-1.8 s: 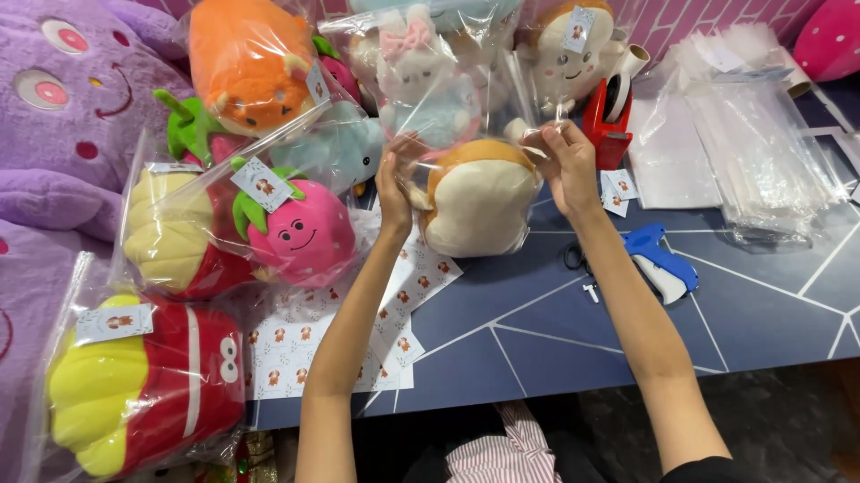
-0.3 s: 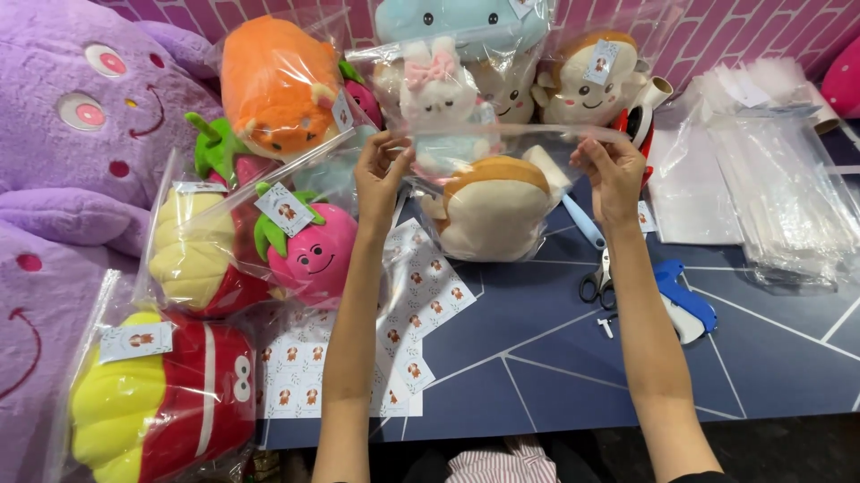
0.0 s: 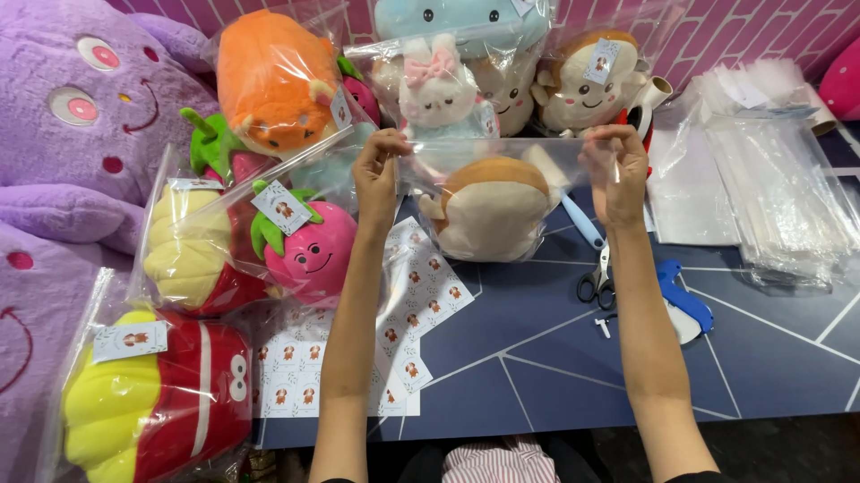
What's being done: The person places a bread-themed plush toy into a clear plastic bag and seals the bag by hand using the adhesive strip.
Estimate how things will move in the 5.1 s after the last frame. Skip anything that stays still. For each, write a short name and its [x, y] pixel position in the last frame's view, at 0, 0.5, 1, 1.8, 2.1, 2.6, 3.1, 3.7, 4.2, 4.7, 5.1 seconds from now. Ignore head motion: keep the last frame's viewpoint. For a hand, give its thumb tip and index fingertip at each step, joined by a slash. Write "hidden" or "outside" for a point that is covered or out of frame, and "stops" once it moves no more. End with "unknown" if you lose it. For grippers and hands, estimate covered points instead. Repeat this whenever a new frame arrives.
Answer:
left hand: [398, 154]/[408, 147] [406, 148]/[419, 154] [431, 175]/[419, 157] [412, 154]/[409, 137] [412, 152]/[411, 147] [408, 146]/[404, 141] [419, 153]/[408, 147] [417, 175]/[407, 148] [412, 162]/[412, 148] [406, 152]/[407, 149] [405, 160]/[417, 163]
right hand: [592, 137]/[596, 132] [605, 156]/[583, 161] [569, 175]/[564, 169] [574, 150]/[575, 148] [574, 141]/[576, 147] [594, 163]/[581, 129] [580, 145]/[580, 146] [586, 152]/[586, 143] [589, 153]/[590, 143] [589, 148]/[591, 147] [598, 153]/[589, 158]

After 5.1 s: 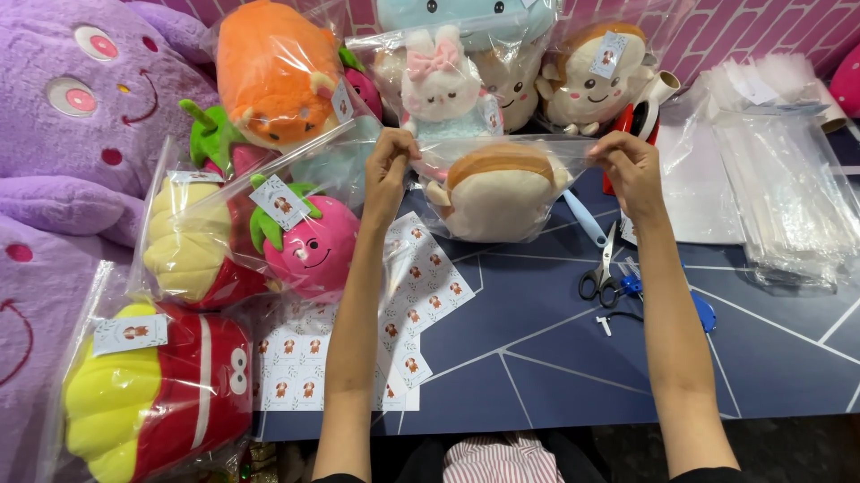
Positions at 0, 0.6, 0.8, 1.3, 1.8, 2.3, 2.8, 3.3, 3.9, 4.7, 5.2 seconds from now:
left hand: [405, 154]/[416, 157] [419, 152]/[421, 147] [417, 148]/[418, 146] [408, 148]/[417, 149] [417, 148]/[421, 142] [418, 143]/[417, 140] [417, 147]/[419, 152] [417, 154]/[423, 162] [419, 169]/[422, 168] [435, 163]/[433, 149] [433, 160]/[430, 155]
right hand: [600, 148]/[592, 153] [586, 154]/[594, 143] [589, 150]/[596, 144] [595, 152]/[594, 153] [590, 152]/[593, 145] [596, 139]/[596, 146] [598, 146]/[599, 145] [600, 148]/[597, 152] [597, 159]/[590, 161] [584, 166]/[586, 155] [592, 156]/[590, 146]

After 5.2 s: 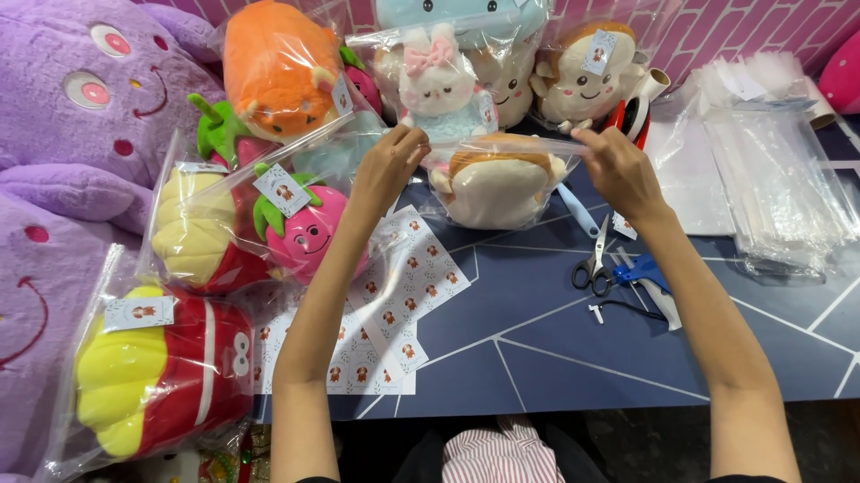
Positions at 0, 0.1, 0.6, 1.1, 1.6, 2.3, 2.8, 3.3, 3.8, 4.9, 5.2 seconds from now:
left hand: [429, 150]/[426, 146] [428, 148]/[422, 145] [431, 148]/[425, 145] [426, 143]/[417, 141] [421, 145]/[416, 146] [413, 140]/[413, 138] [437, 145]/[446, 104] [538, 146]/[534, 142] [535, 143]/[529, 142] stops
right hand: [582, 147]/[580, 137] [583, 155]/[569, 154] [582, 155]/[573, 152] [577, 147]/[589, 150] [568, 146]/[574, 150] [565, 143]/[570, 149] [572, 149]/[571, 145] [570, 144]/[575, 148] [621, 132]/[605, 123] [631, 159]/[634, 164] [635, 173]/[635, 178]

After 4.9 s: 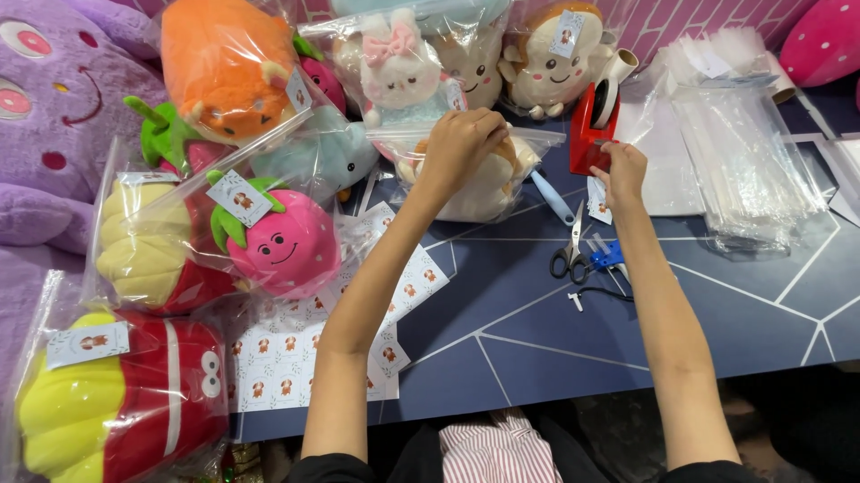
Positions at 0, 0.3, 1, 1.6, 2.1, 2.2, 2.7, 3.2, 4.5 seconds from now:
left hand: [503, 133]/[498, 133] [501, 130]/[496, 131] [501, 131]/[498, 133] [502, 130]/[497, 135] [504, 129]/[500, 135] [502, 127]/[499, 133] [494, 124]/[495, 135] [414, 134]/[409, 110] [390, 162]/[398, 154]
right hand: [603, 145]/[606, 149] [607, 158]/[608, 163] [526, 142]/[529, 123] [519, 143]/[521, 140] [522, 141]/[512, 132] [526, 143]/[515, 133] [515, 125]/[520, 123] [520, 120]/[522, 122] [519, 103]/[521, 104]

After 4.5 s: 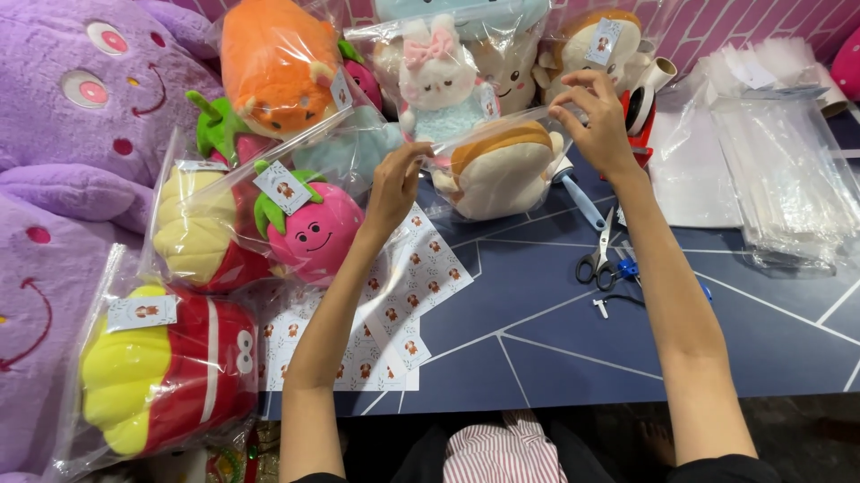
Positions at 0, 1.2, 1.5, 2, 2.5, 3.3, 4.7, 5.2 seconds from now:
left hand: [423, 159]/[432, 151] [443, 145]/[438, 145] [444, 147]/[439, 149] [444, 148]/[445, 149] [439, 144]/[440, 145] stops
right hand: [552, 106]/[554, 107] [654, 128]/[655, 120] [634, 137]/[636, 146] [638, 129]/[640, 138] [637, 168]/[637, 169] [541, 138]/[554, 77] [458, 143]/[454, 134] [452, 147]/[469, 115]

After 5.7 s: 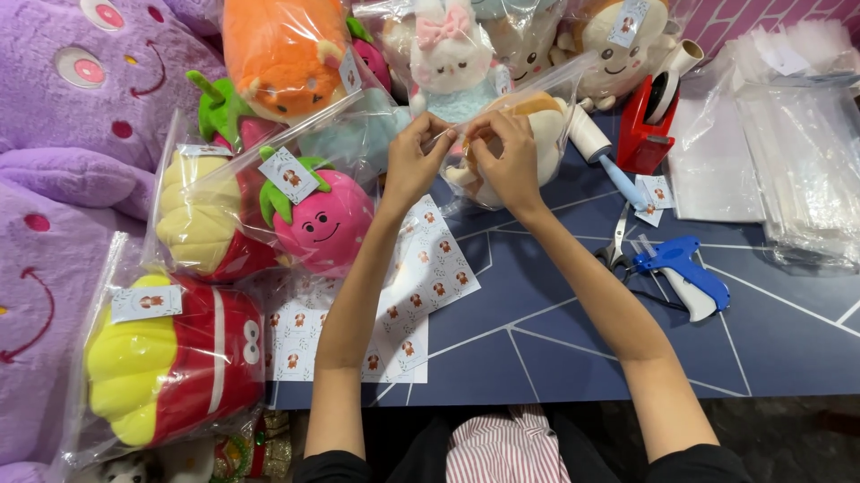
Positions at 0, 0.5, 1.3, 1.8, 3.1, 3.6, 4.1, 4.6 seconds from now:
toast-shaped plush toy: [515, 150] [515, 149] [512, 148] [512, 147] [514, 147] [525, 155] [549, 153] [578, 170]
clear plastic bag: [515, 140] [515, 139] [512, 139] [512, 138] [514, 136] [526, 149] [553, 147] [590, 166]
left hand: [453, 134]/[453, 131] [452, 129]/[453, 126] [445, 124]/[447, 122] [446, 124]/[446, 122] [451, 124]/[448, 133] [477, 137]/[476, 146] [510, 126]/[520, 98] [541, 154]/[539, 141]
right hand: [471, 142]/[469, 137] [476, 134]/[457, 130] [488, 136]/[466, 126] [466, 126]/[472, 129] [471, 123]/[491, 113] [515, 187]/[546, 149] [566, 212]/[582, 171] [596, 201]/[616, 170]

